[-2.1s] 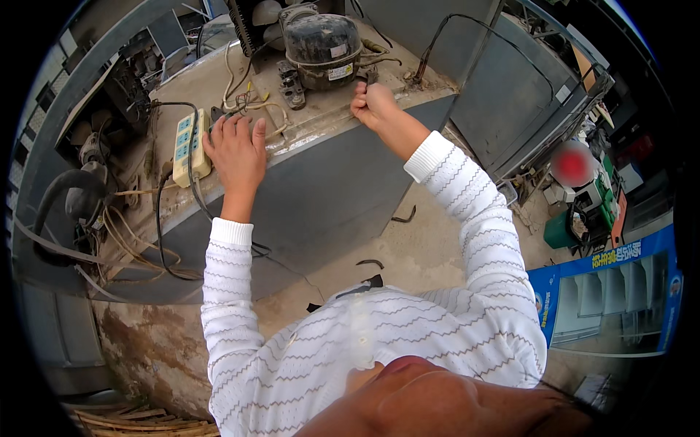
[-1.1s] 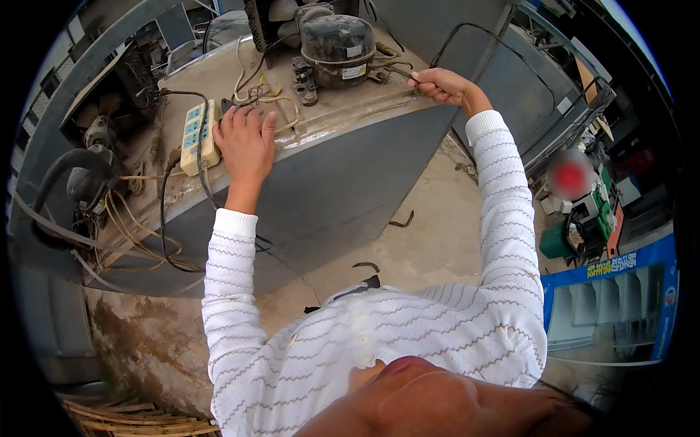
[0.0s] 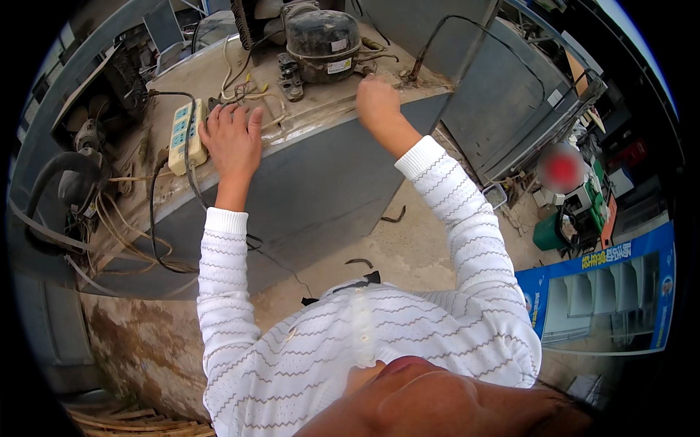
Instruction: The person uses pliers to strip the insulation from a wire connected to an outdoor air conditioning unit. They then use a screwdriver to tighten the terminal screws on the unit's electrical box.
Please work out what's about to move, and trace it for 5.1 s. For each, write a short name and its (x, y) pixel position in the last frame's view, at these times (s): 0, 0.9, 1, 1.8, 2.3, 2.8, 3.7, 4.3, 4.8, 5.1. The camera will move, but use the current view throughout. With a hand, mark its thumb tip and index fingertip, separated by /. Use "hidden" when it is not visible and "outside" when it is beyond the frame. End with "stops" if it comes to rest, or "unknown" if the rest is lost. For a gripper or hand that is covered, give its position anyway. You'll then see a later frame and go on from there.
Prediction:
small metal wrench: (366, 74) (364, 72) (365, 72) (380, 76) (380, 79) (367, 75) (367, 72) (381, 76) (383, 70) (390, 70)
right hand: (367, 93)/(369, 82) (355, 92)/(368, 72) (358, 95)/(370, 73) (394, 93)/(383, 76) (386, 92)/(382, 80) (363, 99)/(374, 80) (358, 95)/(372, 75) (393, 87)/(380, 72) (409, 79)/(391, 68) (406, 75)/(402, 71)

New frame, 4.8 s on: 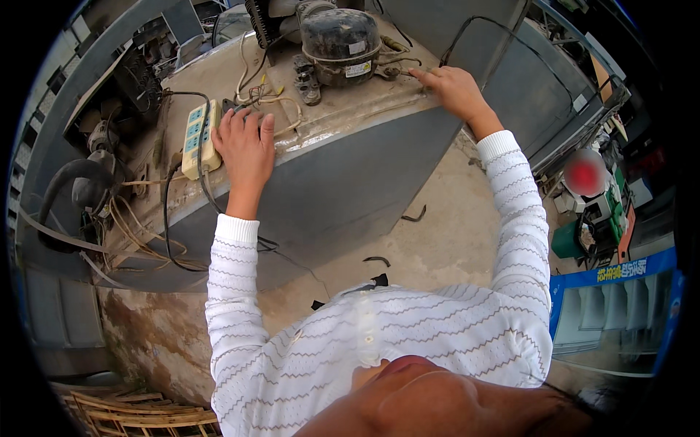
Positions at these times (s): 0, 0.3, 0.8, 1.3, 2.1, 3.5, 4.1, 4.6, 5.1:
small metal wrench: (407, 73) (414, 74) (442, 93) (349, 110) (333, 104) (338, 97) (316, 110) (333, 102) (335, 100)
right hand: (434, 83)/(416, 71) (431, 79)/(427, 74) (457, 98)/(455, 98) (349, 105)/(344, 118) (343, 109)/(337, 113) (346, 98)/(352, 106) (313, 118)/(308, 120) (339, 105)/(341, 116) (346, 103)/(347, 110)

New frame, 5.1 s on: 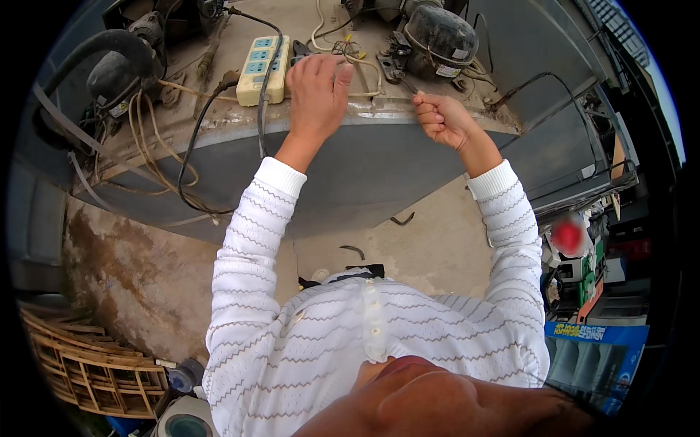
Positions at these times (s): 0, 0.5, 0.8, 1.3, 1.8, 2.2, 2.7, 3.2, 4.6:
small metal wrench: (410, 86) (397, 84) (406, 87) (434, 88) (411, 100) (367, 98) (358, 92) (410, 89) (401, 99)
right hand: (419, 93)/(420, 100) (391, 93)/(387, 98) (412, 95)/(413, 106) (440, 95)/(430, 108) (413, 100)/(404, 105) (375, 80)/(360, 81) (367, 75)/(362, 71) (426, 92)/(414, 94) (398, 93)/(385, 89)

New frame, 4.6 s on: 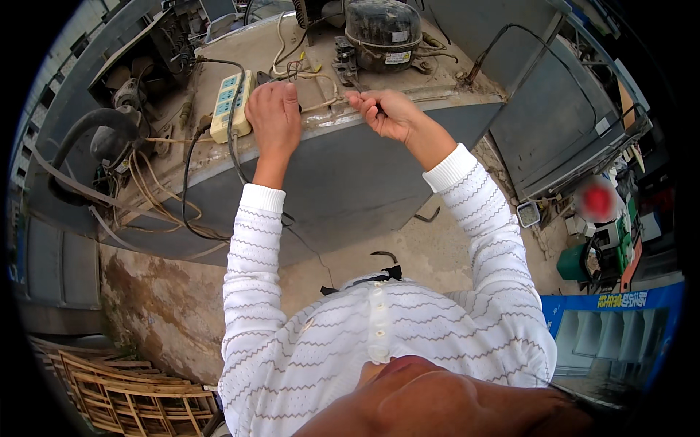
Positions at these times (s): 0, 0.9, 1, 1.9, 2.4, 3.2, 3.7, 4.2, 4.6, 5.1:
small metal wrench: (366, 98) (366, 101) (355, 103) (374, 80) (381, 74) (375, 70) (372, 71) (368, 73) (371, 84) (350, 105)
left hand: (294, 87)/(290, 89) (297, 87)/(293, 89) (296, 87)/(292, 89) (303, 87)/(297, 88) (332, 81)/(328, 76) (335, 78)/(331, 74) (336, 77)/(329, 73) (325, 83)/(322, 70) (321, 81)/(313, 68) (318, 78)/(315, 68)
right hand: (361, 94)/(349, 93) (365, 94)/(357, 100) (354, 96)/(344, 103) (388, 79)/(381, 88) (392, 79)/(396, 84) (390, 76)/(393, 83) (387, 77)/(392, 85) (391, 79)/(386, 77) (384, 89)/(382, 91) (350, 97)/(341, 104)

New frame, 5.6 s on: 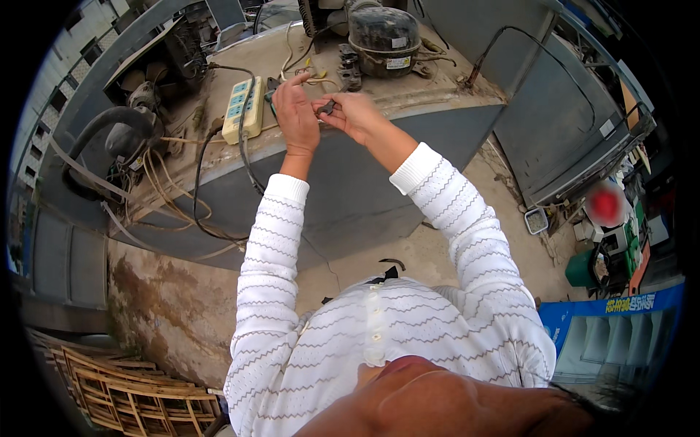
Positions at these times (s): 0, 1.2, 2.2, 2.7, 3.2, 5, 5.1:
small metal wrench: (326, 107) (378, 99) (334, 109) (366, 101) (366, 74) (366, 80) (367, 81)
right hand: (332, 94)/(323, 97) (377, 92)/(368, 100) (337, 91)/(327, 97) (361, 94)/(349, 99) (383, 76)/(376, 87) stops

